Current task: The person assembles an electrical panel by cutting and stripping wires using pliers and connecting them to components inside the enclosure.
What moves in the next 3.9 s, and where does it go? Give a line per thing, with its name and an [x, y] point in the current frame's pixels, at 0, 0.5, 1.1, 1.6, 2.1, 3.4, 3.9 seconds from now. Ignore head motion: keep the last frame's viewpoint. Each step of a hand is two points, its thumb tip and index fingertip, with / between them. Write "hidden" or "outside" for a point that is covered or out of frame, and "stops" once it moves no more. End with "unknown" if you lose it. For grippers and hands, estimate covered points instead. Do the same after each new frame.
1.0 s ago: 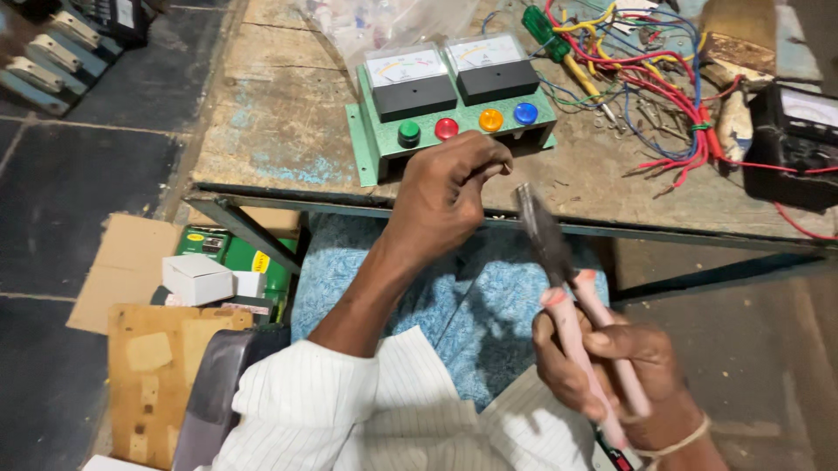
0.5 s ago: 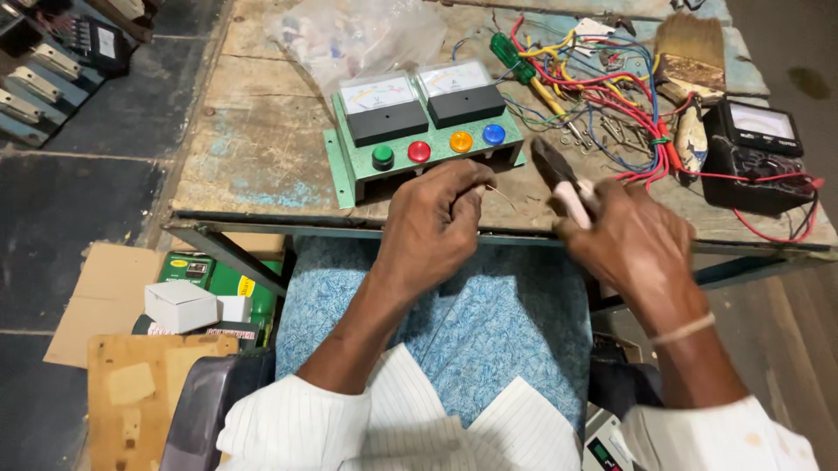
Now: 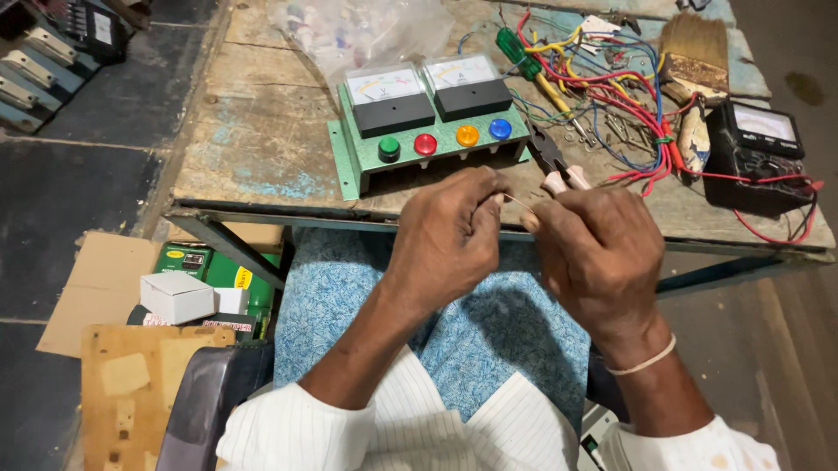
thin black wire with stripped copper end: [508, 198] [493, 191] [494, 184] [493, 185] [495, 185] stops
left hand: [490, 202]/[503, 184] [482, 195]/[497, 187] [478, 185]/[496, 178] [478, 185]/[495, 178] [480, 187]/[496, 175] [488, 189]/[499, 175] [486, 191]/[500, 183]
right hand: [522, 222]/[536, 209] [558, 213]/[558, 210] [579, 186]/[538, 211] [577, 183]/[539, 221] [555, 187]/[531, 216] [510, 214]/[529, 204] [517, 216]/[535, 193]

